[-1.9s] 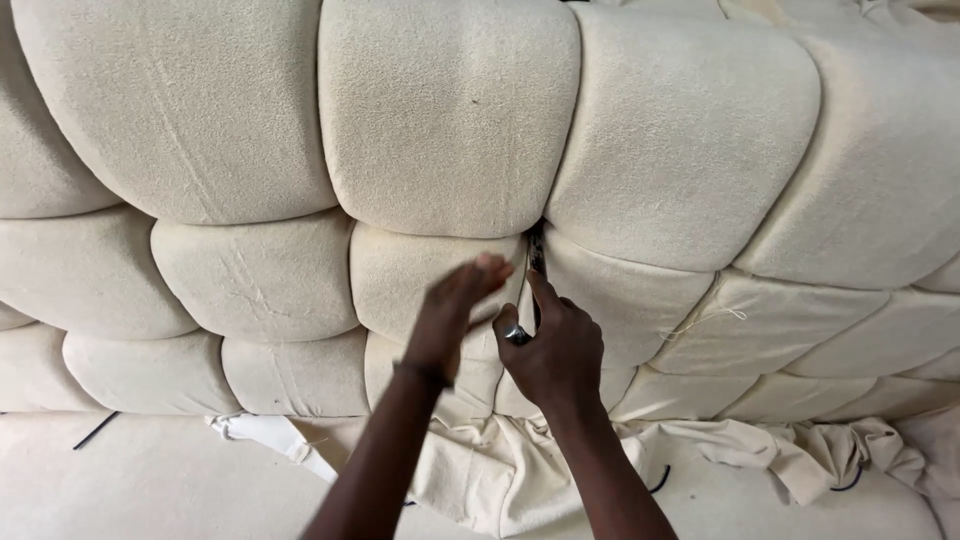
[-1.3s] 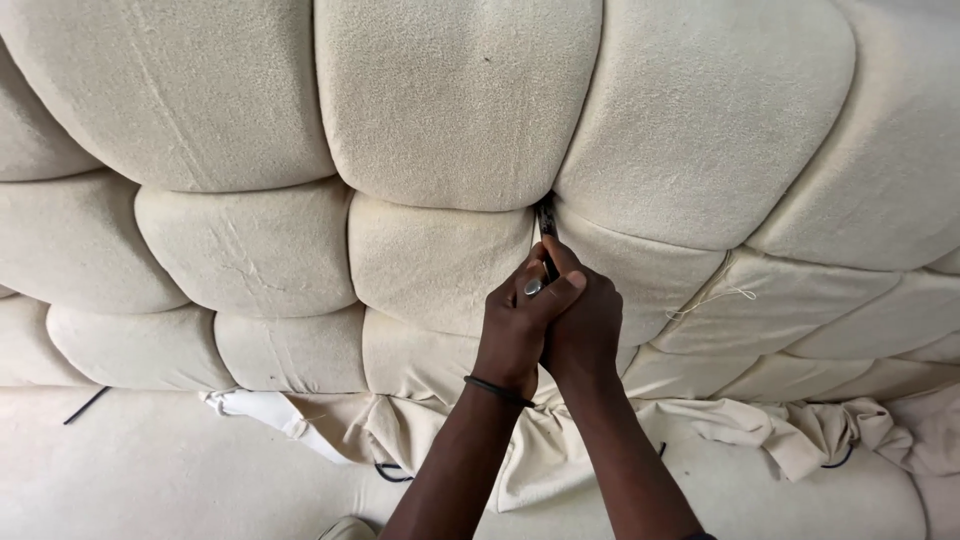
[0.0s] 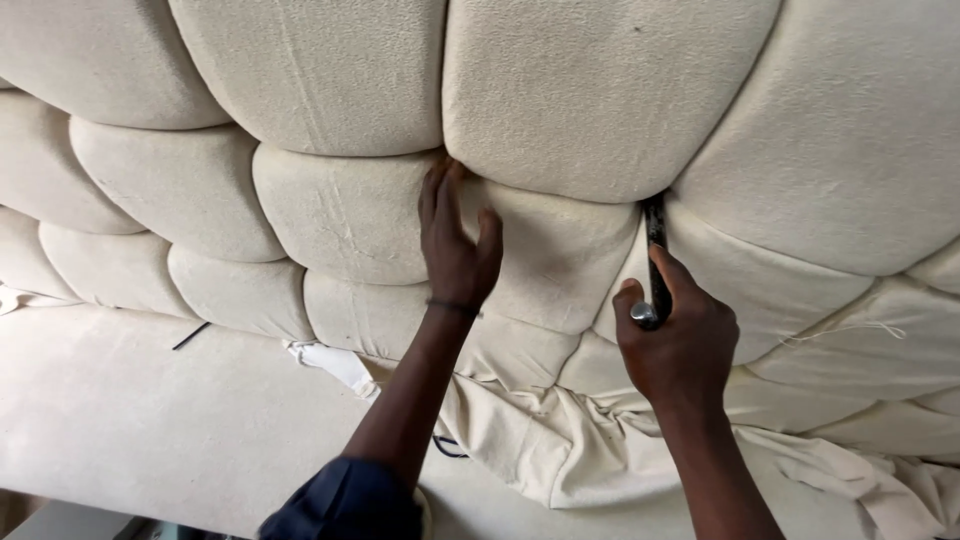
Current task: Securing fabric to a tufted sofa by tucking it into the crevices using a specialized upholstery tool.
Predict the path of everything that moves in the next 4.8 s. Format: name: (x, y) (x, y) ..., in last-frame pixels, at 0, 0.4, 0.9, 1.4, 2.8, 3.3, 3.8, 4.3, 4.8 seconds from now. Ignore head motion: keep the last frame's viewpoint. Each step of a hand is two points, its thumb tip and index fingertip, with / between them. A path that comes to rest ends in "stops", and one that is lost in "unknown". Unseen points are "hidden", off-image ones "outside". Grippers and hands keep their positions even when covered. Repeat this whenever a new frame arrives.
black metal upholstery tucking tool: (657, 262) (656, 261) (657, 270) (660, 270) (670, 268) (673, 262) (664, 272) (672, 277) (664, 270)
left hand: (483, 209)/(460, 161) (475, 235)/(443, 209) (481, 319)/(451, 282) (608, 388)/(602, 343) (666, 326)/(640, 317) (636, 348)/(611, 332) (653, 343)/(636, 295) (639, 341)/(616, 289) (559, 383)/(592, 342)
right hand: (634, 289)/(650, 255) (636, 291)/(653, 255) (629, 296)/(647, 259) (641, 300)/(655, 261) (640, 290)/(659, 250) (647, 287)/(666, 249) (638, 293)/(657, 254) (657, 302)/(671, 263) (647, 296)/(661, 261)

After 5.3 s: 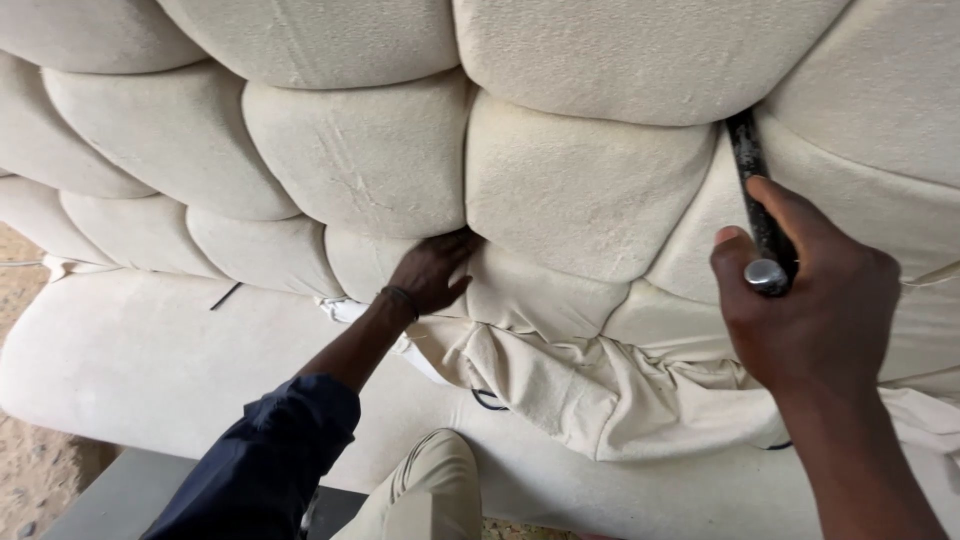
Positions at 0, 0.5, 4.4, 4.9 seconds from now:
black metal upholstery tucking tool: (758, 198) (761, 200) (797, 230) hidden
loose cream upholstery fabric: (600, 393) (600, 393) (601, 382) (644, 382)
left hand: (468, 280)/(480, 236) (500, 313)/(469, 280) (555, 365)/(551, 345) (613, 361)/(585, 336)
right hand: (737, 232)/(756, 181) (742, 233)/(758, 179) (781, 247)/(782, 193) unknown

